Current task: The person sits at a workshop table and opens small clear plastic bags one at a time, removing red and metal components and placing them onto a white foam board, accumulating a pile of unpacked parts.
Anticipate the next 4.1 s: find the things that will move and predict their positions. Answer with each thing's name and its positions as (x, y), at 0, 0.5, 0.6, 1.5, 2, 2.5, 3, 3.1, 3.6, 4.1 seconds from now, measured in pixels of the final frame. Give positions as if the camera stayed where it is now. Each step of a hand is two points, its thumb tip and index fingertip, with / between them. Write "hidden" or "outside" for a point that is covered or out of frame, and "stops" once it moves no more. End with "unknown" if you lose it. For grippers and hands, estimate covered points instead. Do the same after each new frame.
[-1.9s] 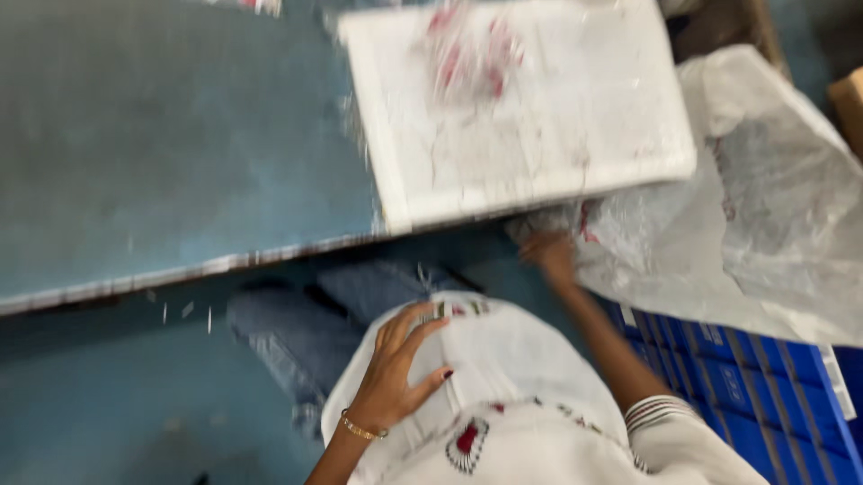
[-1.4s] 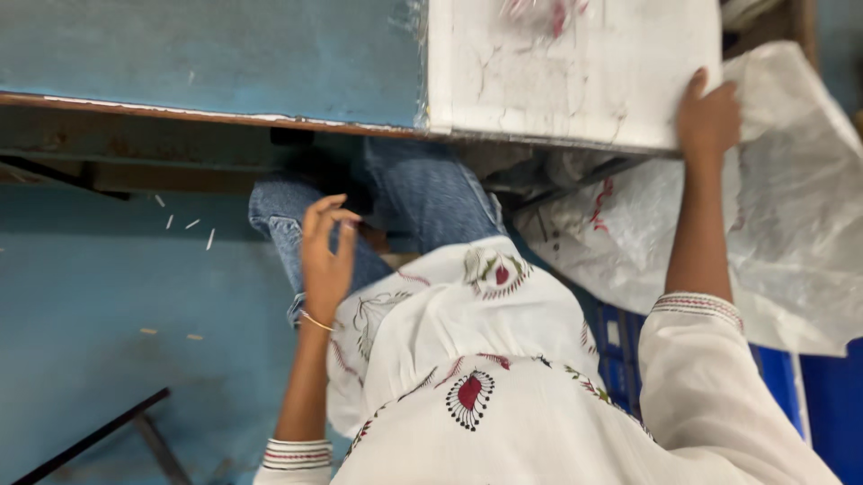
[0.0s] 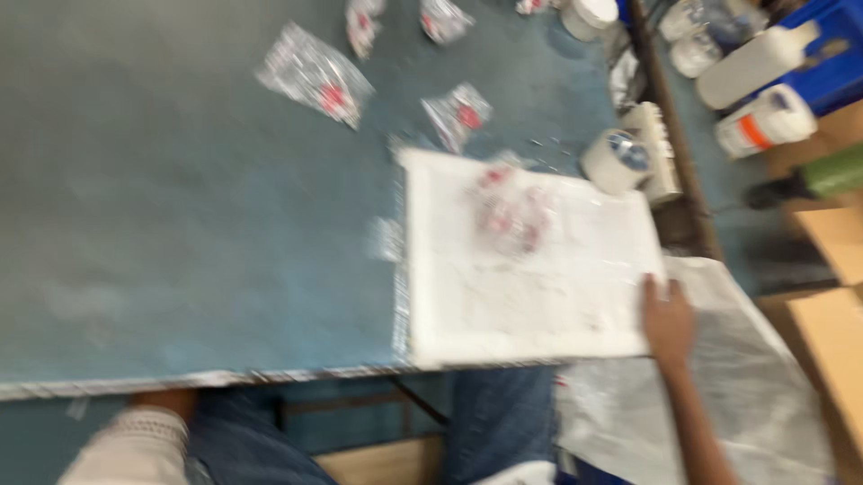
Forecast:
open cardboard box: (833, 330) (833, 330) (833, 330) (833, 330) (833, 330) (833, 330) outside outside outside hidden
left hand: (217, 223)/(200, 206) (185, 245)/(164, 223) (204, 264)/(179, 243) (386, 383)/(382, 378) (426, 367)/(421, 354) (410, 349)/(412, 332) (394, 354)/(394, 338) (388, 363)/(389, 346) (339, 391)/(344, 368) (349, 435)/(387, 393)
right hand: (649, 280)/(661, 291) (634, 270)/(652, 277) (622, 265)/(638, 274) (616, 263)/(626, 274) (624, 268)/(635, 278) (628, 284)/(641, 282) (773, 409)/(835, 395) (770, 399)/(824, 394) outside unknown

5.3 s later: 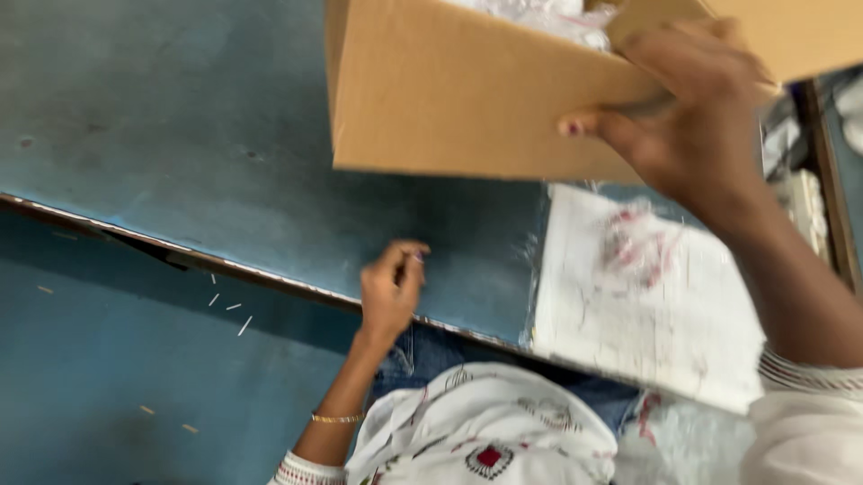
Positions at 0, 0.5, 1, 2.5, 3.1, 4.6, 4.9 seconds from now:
open cardboard box: (526, 84) outside (441, 33) (450, 49) (450, 49) (434, 28) (442, 25)
clear zip bag of parts: (604, 94) (604, 94) (604, 94) (604, 94) (603, 96) (577, 150) (577, 150)
bunch of clear parts bags: (639, 242) (639, 242) (639, 242) (566, 230) stops
left hand: (418, 256)/(422, 255) (426, 276)/(426, 276) (465, 249)/(471, 247) (541, 28)/(532, 13) (627, 81)/(608, 51) (470, 33)/outside (472, 24)/(461, 4)
right hand: (579, 143)/(630, 86) (432, 1)/outside (456, 87)/(453, 35) (557, 242)/(563, 216) (555, 245)/(559, 218) stops

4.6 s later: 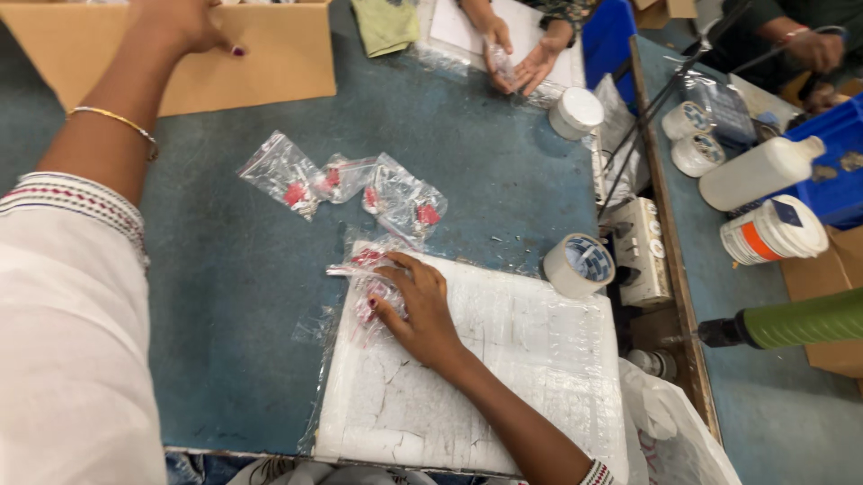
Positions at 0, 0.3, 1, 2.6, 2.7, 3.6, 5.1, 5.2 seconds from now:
open cardboard box: (189, 54) (195, 50) (196, 58) hidden (122, 121) stops
small clear zip bag: (419, 214) (419, 214) (419, 214) (419, 214) (419, 214) (419, 214) (401, 225) (403, 225)
bunch of clear parts bags: (374, 283) (365, 282) (370, 287) (374, 284) (373, 287) (372, 290) (341, 276) (333, 271)
left hand: (264, 58)/outside (268, 48)/(247, 25) (261, 79)/(263, 83) unknown
right hand: (375, 304)/(379, 271) (379, 301)/(382, 270) (380, 298)/(386, 266) (377, 296)/(382, 265) (377, 295)/(385, 259) (393, 268)/(408, 235) (401, 233)/(411, 200) (402, 237)/(402, 212)

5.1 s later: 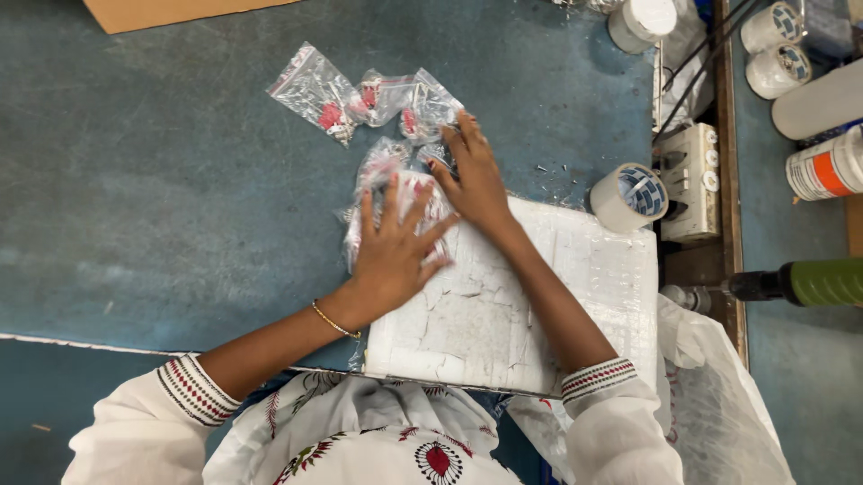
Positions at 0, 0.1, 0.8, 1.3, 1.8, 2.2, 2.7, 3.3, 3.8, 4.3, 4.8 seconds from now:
small clear zip bag: (438, 152) (441, 152) (428, 195) (429, 189) (396, 159) (400, 158) (398, 163) (430, 174) (411, 291) (399, 286) (355, 246)
bunch of clear parts bags: (384, 205) (374, 200) (328, 177) stops
left hand: (449, 264)/(456, 210) (429, 236)/(429, 194) (450, 202)/(439, 195) (450, 206)/(441, 204) (419, 153)/(421, 142) (421, 162)/(423, 154) (418, 161)/(428, 147) (443, 174)/(447, 146) (425, 312)/(427, 295) (359, 310)/(365, 303) (297, 234)/(314, 221)
right hand: (437, 160)/(448, 124) (438, 165)/(438, 138) (533, 153)/(542, 148) (585, 181)/(593, 177) (572, 190)/(573, 186) (520, 206)/(519, 198) (519, 204)/(526, 201) (518, 182)/(531, 185) (418, 318)/(423, 287) (405, 308)/(407, 274) (384, 287)/(375, 281)

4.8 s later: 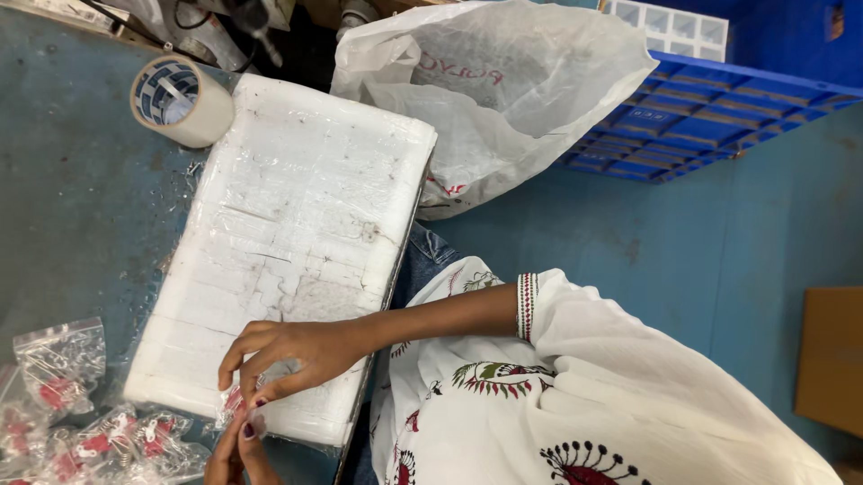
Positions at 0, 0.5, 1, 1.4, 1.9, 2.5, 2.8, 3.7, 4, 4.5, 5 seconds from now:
small clear zip bag: (239, 406) (253, 390) (264, 374) (262, 369) (260, 366) (264, 365) (264, 363) (258, 328) (258, 328) (239, 273) (279, 272)
left hand: (248, 434)/(241, 412) (279, 424)/(273, 416) (317, 358)/(318, 364) (307, 348)/(309, 342) (304, 341)/(303, 350) (304, 343)/(307, 342) (301, 345)/(309, 341) (257, 353)/(249, 370) (244, 349)/(207, 354) (197, 307)/(183, 299) (254, 305)/(233, 299)
right hand: (262, 403)/(257, 409) (276, 370)/(268, 357) (300, 365)/(304, 357) (298, 334)/(302, 335) (301, 334)/(297, 332) (305, 331)/(303, 329) (306, 329)/(306, 331) (278, 301)/(283, 296) (283, 286)/(286, 284) (267, 211)/(247, 247) (284, 224)/(277, 227)

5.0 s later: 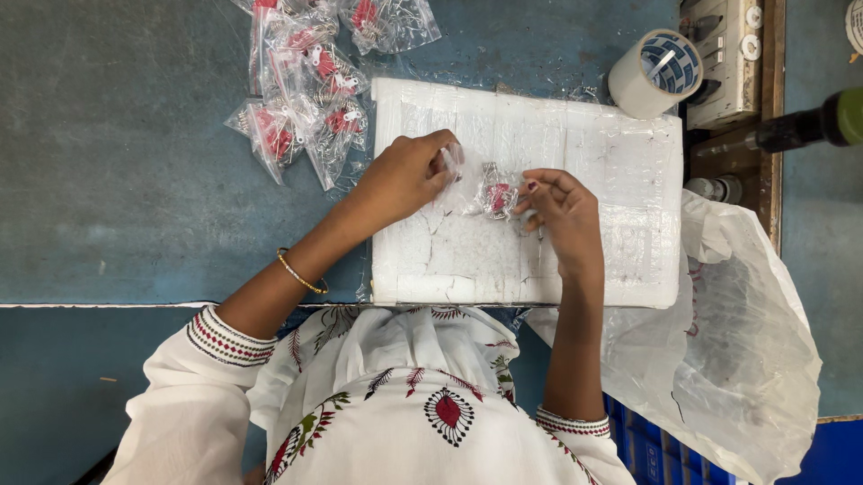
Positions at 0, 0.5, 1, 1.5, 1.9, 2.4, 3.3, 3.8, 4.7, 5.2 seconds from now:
small clear zip bag: (485, 191) (489, 190) (484, 187) (485, 185) (485, 183) (486, 177) (526, 159) (560, 136) (414, 196) (348, 67)
left hand: (451, 177)/(453, 156) (440, 179)/(440, 170) (440, 175)/(443, 163) (445, 166)/(446, 167) (449, 171)/(445, 164) (445, 171)/(446, 163) (447, 163)/(447, 155) (447, 161)/(449, 153) (347, 77)/(366, 92) (269, 65)/(220, 34)
right hand: (533, 186)/(524, 177) (526, 190)/(533, 172) (525, 188)/(522, 189) (525, 185)/(526, 189) (525, 189)/(526, 193) (532, 178)/(531, 182) (580, 149)/(582, 149) (603, 141)/(613, 143) (404, 191)/(408, 165) (371, 107)/(379, 96)

